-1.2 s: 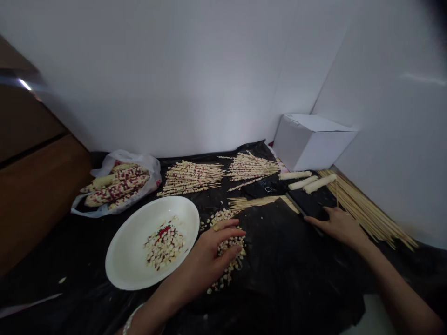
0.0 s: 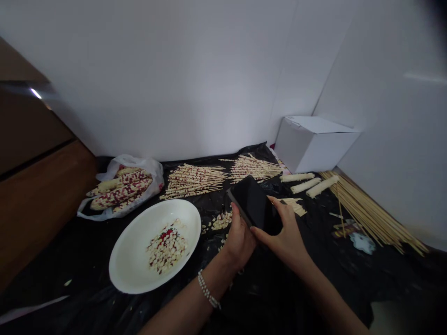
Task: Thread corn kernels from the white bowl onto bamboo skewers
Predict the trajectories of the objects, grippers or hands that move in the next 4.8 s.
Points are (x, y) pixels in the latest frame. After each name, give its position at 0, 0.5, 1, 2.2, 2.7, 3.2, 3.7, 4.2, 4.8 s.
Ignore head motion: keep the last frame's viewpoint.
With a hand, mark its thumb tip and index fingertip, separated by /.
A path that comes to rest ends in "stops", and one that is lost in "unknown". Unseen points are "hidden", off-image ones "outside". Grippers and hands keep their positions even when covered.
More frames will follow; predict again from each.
black smartphone: (254, 205) (250, 216) (252, 217) (255, 222) (256, 223) (253, 220) (252, 221) (251, 220) (249, 218)
left hand: (238, 204)/(265, 201) (234, 200)/(264, 206) (234, 202)/(262, 205) (236, 204)/(263, 205) (239, 205)/(261, 203) (235, 203)/(257, 203) (234, 203)/(255, 203) stops
right hand: (256, 228)/(268, 197) (269, 241)/(272, 206) (255, 239)/(265, 207) (258, 256)/(265, 208) (258, 246)/(260, 202) (265, 209)/(260, 199) (251, 226)/(260, 199) (261, 219)/(259, 202) (253, 235)/(265, 203)

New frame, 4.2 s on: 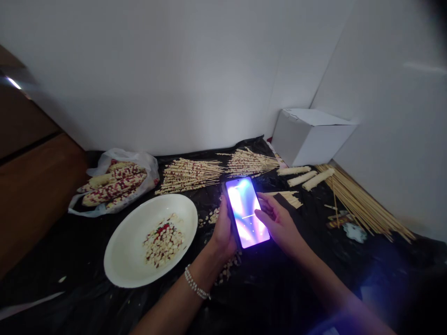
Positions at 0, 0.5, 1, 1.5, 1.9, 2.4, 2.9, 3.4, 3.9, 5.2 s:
black smartphone: (247, 212) (244, 211) (244, 208) (280, 206) (302, 204) (307, 213) (306, 212) (307, 213) (303, 207) (259, 222)
left hand: (229, 196)/(251, 196) (225, 195)/(249, 194) (225, 198)/(249, 193) (241, 204)/(257, 207) (252, 217)/(263, 217) (256, 221)/(267, 223) (257, 222)/(267, 223) (258, 222)/(267, 222) (258, 221)/(266, 222) (239, 205)/(261, 206)
right hand: (256, 211)/(254, 194) (248, 227)/(260, 195) (242, 236)/(259, 201) unknown

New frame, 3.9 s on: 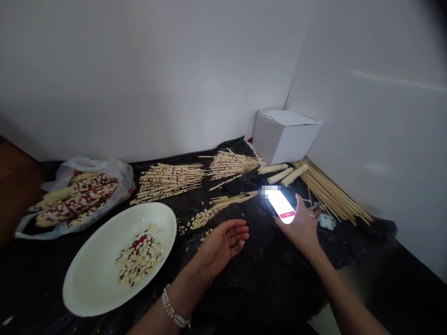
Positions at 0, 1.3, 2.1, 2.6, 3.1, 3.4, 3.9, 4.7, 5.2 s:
black smartphone: (280, 204) (237, 224) (240, 227) (243, 230) (242, 231) (237, 225) (237, 226) (246, 215) (253, 211)
left hand: (236, 223)/(244, 223) (216, 209)/(239, 208) (223, 212)/(238, 208) (224, 215)/(237, 211) (224, 215)/(238, 210) (220, 212)/(238, 210) (218, 212)/(236, 209) (229, 209)/(245, 203) (235, 204)/(251, 199)
right hand: (276, 215)/(298, 195) (272, 212)/(270, 213) (254, 195)/(252, 186) (240, 201)/(241, 192) (246, 198)/(245, 192) (254, 222)/(260, 201) (241, 246)/(245, 217) (245, 241)/(269, 206) (255, 231)/(275, 201)

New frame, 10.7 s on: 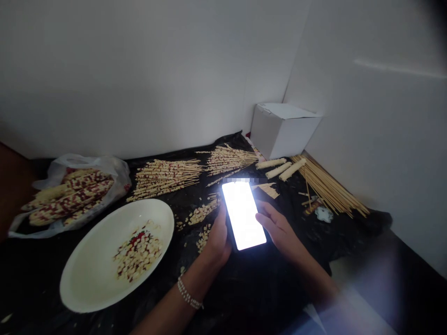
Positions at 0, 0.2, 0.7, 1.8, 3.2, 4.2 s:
right hand: (257, 214)/(250, 202) (258, 215)/(250, 203) (257, 216)/(249, 204) (247, 193)/(252, 199) (252, 210)/(250, 206) (258, 220)/(248, 223)

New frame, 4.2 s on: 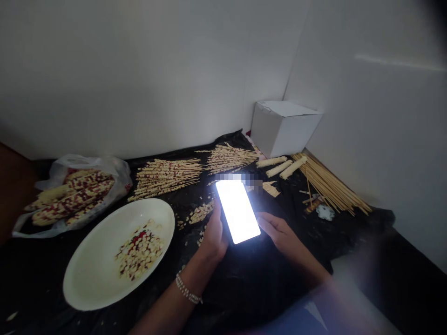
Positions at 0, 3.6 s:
black smartphone: (237, 210) (298, 202)
left hand: (221, 200)/(235, 200) (58, 310)/outside
right hand: (258, 219)/(248, 221) (198, 318)/(164, 305)

